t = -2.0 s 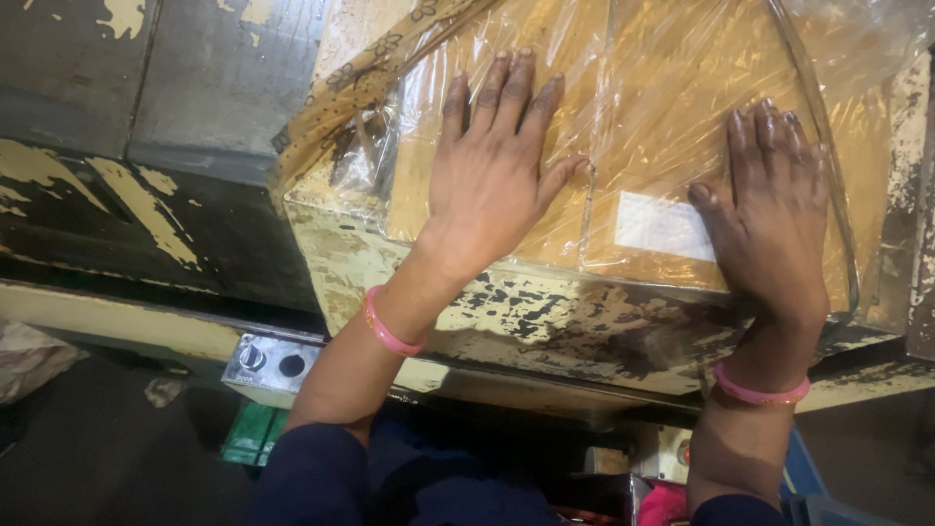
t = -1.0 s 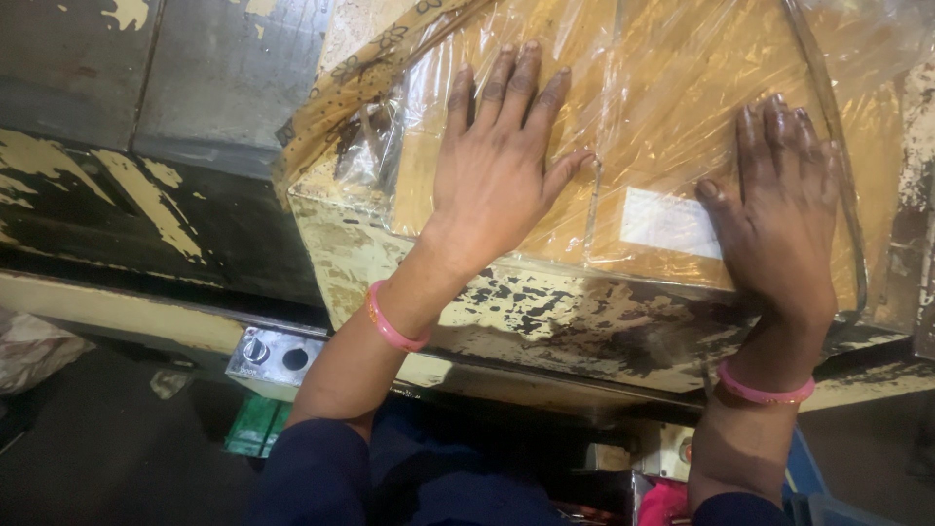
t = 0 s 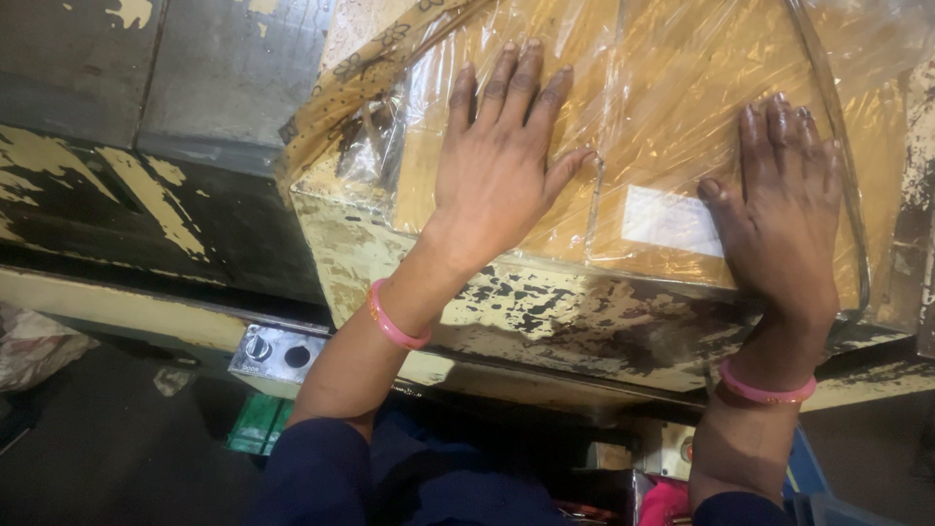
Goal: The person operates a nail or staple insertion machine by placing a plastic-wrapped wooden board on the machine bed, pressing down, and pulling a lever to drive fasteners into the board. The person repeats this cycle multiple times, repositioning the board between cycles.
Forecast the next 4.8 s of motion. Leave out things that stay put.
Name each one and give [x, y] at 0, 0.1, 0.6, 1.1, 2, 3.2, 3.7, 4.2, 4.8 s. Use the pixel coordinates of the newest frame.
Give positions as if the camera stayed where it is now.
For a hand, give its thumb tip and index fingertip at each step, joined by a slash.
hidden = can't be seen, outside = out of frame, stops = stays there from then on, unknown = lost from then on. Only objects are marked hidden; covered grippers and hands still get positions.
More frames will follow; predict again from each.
left hand: [588, 151]/[558, 65] [588, 151]/[557, 66] [586, 152]/[558, 69] [589, 150]/[559, 68] [589, 154]/[561, 71] [585, 149]/[561, 73] [567, 136]/[526, 149] unknown
right hand: [705, 180]/[753, 109] [706, 179]/[752, 109] [707, 179]/[753, 110] [707, 182]/[753, 109] [705, 184]/[753, 111] [704, 186]/[746, 116] [723, 198]/[752, 162] [809, 355]/[813, 346] [713, 499]/[701, 484]

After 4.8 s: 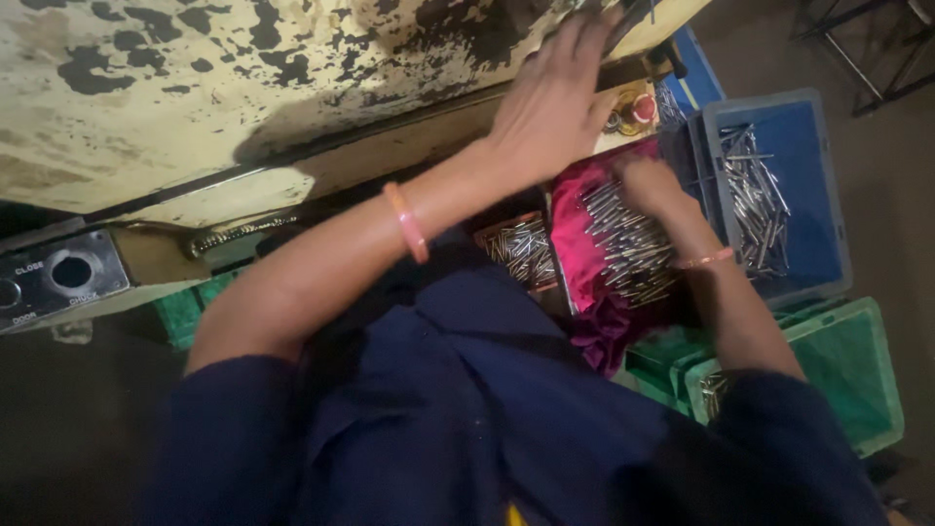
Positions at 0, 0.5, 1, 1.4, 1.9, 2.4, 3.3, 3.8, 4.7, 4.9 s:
sliding machine door with plastic-wrapped cardboard cover: [336, 37] [332, 53] [339, 22] [25, 15] outside outside outside stops
steel pin: hidden hidden [620, 168] [570, 99] outside outside outside hidden hidden hidden
black rotary selector knob: [6, 294] [6, 294] [6, 294] [6, 294] [6, 294] [6, 294] [6, 294] [6, 294] [91, 303] [88, 301]
left hand: [608, 101]/[606, 13] [650, 17]/[641, 22] outside [410, 36]/[403, 47] [185, 151]/[195, 186] [242, 190]/[246, 194] [245, 196]/[242, 186] [272, 162]/[258, 157] [106, 303]/[122, 316] [72, 298]/[108, 301]
right hand: [626, 187]/[616, 178] [619, 194]/[617, 182] [608, 173]/[606, 169] [587, 90]/[573, 90] outside outside outside outside outside outside

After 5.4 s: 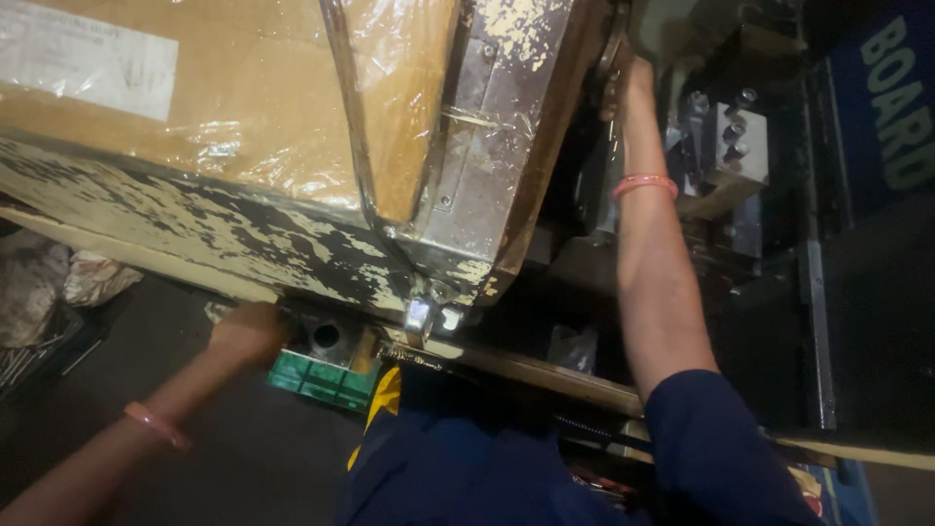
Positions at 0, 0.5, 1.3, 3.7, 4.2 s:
sliding machine door with plastic-wrapped cardboard cover: [175, 131] [195, 136] [350, 202] [647, 184] [647, 184]
steel pin: hidden [609, 128] outside hidden hidden
black rotary selector knob: [283, 323] [288, 304] stops
left hand: [294, 322]/[279, 335] [390, 335]/[370, 310] [414, 300]/[348, 265] [611, 95]/[569, 21] [616, 119]/[585, 16]
right hand: [628, 35]/[621, 74] [604, 112]/[604, 131] outside [774, 106]/[852, 31] [772, 133]/[840, 56]

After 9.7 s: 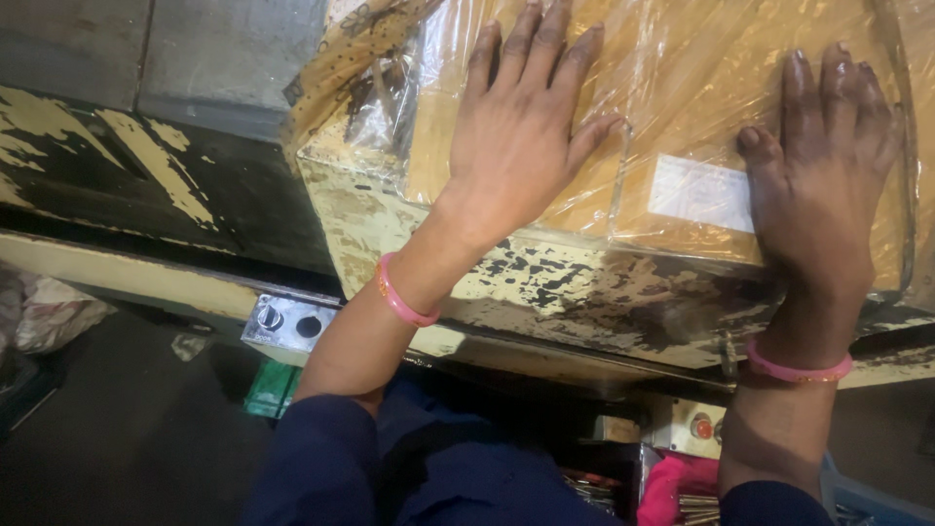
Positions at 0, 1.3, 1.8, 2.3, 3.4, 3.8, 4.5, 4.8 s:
sliding machine door with plastic-wrapped cardboard cover: [646, 172] [646, 172] [646, 172] [646, 172] [579, 265] [462, 227] [284, 143] [289, 118]
steel pin: hidden hidden hidden hidden [743, 448] [767, 346] [595, 143] [603, 103]

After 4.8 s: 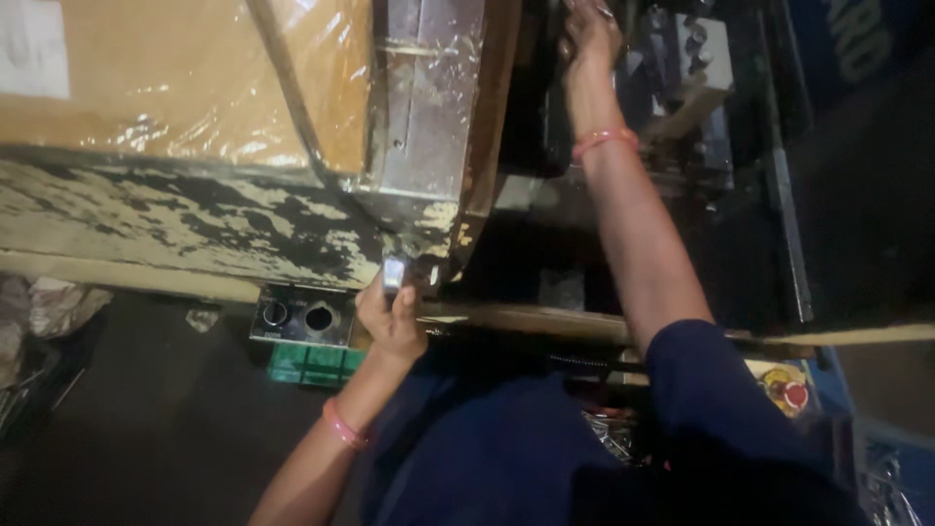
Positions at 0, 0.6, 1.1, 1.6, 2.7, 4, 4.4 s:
sliding machine door with plastic-wrapped cardboard cover: [131, 124] [155, 109] [155, 109] [155, 109] [155, 109] [194, 166] [342, 186]
steel pin: [599, 9] [588, 22] [574, 22] hidden hidden hidden hidden
black rotary selector knob: [275, 313] [275, 313] [275, 313] [275, 313] [261, 330] [280, 308] [280, 308]
left hand: [408, 282]/[414, 271] [401, 286]/[405, 276] [402, 291]/[406, 282] [441, 275]/[432, 259] [248, 318]/[266, 336] [398, 295]/[352, 251] [395, 286]/[323, 251]
right hand: outside outside outside outside/[559, 13] outside/[577, 12] [594, 173]/[611, 178] [854, 398]/[860, 395]

